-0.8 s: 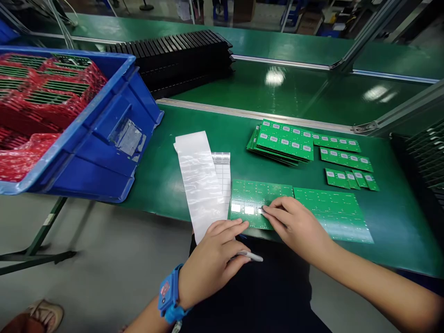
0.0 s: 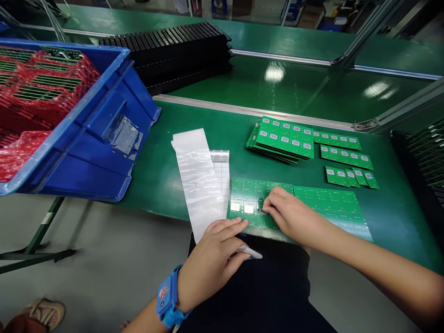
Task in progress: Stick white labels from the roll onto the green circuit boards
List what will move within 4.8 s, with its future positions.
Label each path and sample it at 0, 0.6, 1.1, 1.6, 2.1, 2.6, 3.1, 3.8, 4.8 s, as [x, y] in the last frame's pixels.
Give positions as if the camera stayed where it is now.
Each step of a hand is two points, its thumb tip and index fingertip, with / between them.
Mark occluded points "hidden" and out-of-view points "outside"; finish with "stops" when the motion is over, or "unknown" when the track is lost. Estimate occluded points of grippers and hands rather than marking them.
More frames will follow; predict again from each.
left hand: [247, 253]/[250, 253] [241, 240]/[243, 239] [224, 232]/[229, 232] [225, 222]/[227, 228] [235, 239]/[236, 232] [246, 242]/[239, 237] [232, 227]/[241, 224] [223, 216]/[224, 232] [239, 232]/[238, 241]
right hand: [267, 206]/[266, 213] [283, 216]/[272, 213] [247, 237]/[234, 235] [252, 232]/[248, 239] [256, 220]/[244, 199] [237, 183]/[234, 167] [248, 180]/[252, 184] [238, 208]/[232, 203] [271, 180]/[269, 173]

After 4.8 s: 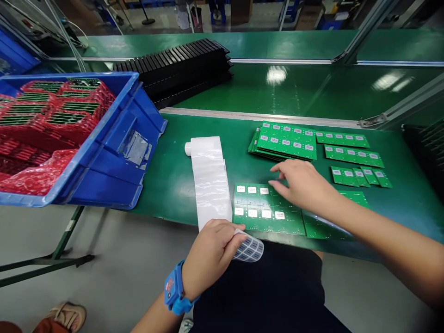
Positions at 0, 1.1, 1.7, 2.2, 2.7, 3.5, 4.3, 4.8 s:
white label roll strip: [212, 191] [212, 188] [216, 189] [217, 194] [217, 192] [217, 194] [225, 189] [239, 174]
left hand: [243, 235]/[243, 244] [233, 233]/[234, 223] [230, 220]/[230, 227] [259, 247]/[262, 245] [253, 230]/[259, 228] [252, 232]/[257, 242] [244, 225]/[242, 243] unknown
right hand: [273, 183]/[271, 176] [240, 229]/[250, 235] [271, 203]/[272, 207] [292, 190]/[294, 195] [305, 203]/[293, 195] [267, 235]/[260, 228] [331, 211]/[333, 217] [320, 216]/[323, 223]

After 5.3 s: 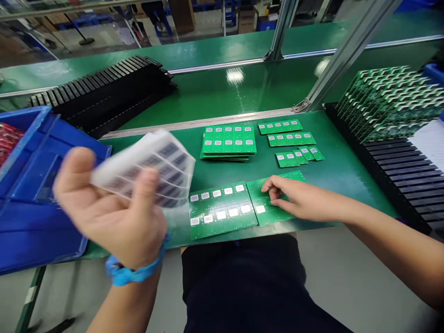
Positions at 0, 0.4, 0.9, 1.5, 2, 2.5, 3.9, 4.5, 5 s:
white label roll strip: [154, 171] [195, 179] [194, 182] [199, 180] stops
left hand: [152, 171]/[96, 144] [238, 200]/[233, 190] [235, 203]/[239, 202] [235, 205]/[237, 206] [235, 208]/[237, 209] [235, 208]/[238, 208] [226, 208]/[219, 229] [228, 207]/[219, 227] [225, 206]/[230, 196]
right hand: [274, 202]/[265, 196] [273, 204]/[265, 200] [247, 204]/[247, 209] [251, 202]/[246, 206] [255, 185]/[259, 189] [255, 184]/[255, 185] [239, 197]/[243, 201] [278, 179]/[280, 183] [289, 178]/[283, 172]

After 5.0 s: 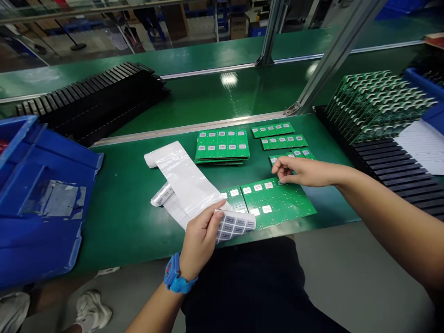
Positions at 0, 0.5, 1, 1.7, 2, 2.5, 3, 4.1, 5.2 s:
left hand: [220, 213]/[225, 202] [228, 218]/[212, 194] [220, 215]/[225, 212] [223, 217]/[226, 217] [223, 218]/[228, 217] [221, 217]/[224, 219] [218, 214]/[220, 220] [223, 220]/[227, 221] [227, 225]/[227, 236]
right hand: [282, 181]/[277, 176] [283, 184]/[281, 182] [233, 214]/[235, 220] [238, 225]/[230, 222] [242, 214]/[241, 221] [241, 219]/[236, 218] [253, 231]/[248, 235] [306, 179]/[302, 167] [234, 220]/[235, 226]

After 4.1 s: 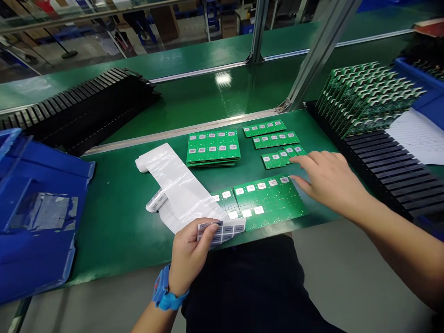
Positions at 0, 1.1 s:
white label roll strip: [186, 194] [177, 199]
left hand: [213, 224]/[217, 225] [216, 230]/[217, 240]
right hand: [295, 177]/[292, 166] [220, 225]/[222, 231]

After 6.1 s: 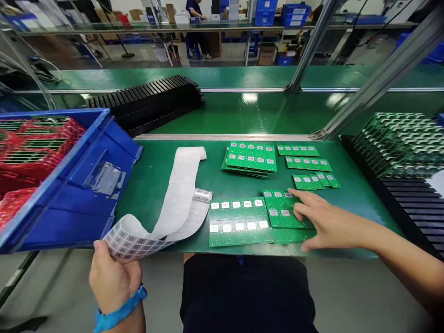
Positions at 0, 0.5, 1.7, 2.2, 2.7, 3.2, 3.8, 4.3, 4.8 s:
white label roll strip: hidden [175, 212] [172, 203] [172, 211] [148, 222] [147, 234] [170, 217] [179, 218] [187, 217]
green circuit board panel: [291, 209] [268, 209] [252, 155] stops
right hand: [305, 248]/[307, 224] [268, 243]/[268, 212] [183, 242]/[184, 245] [183, 241]/[186, 243] [211, 207]/[217, 211] [219, 204]/[215, 198] [223, 209]/[219, 209] [211, 219]/[216, 224] [236, 204]/[241, 209]

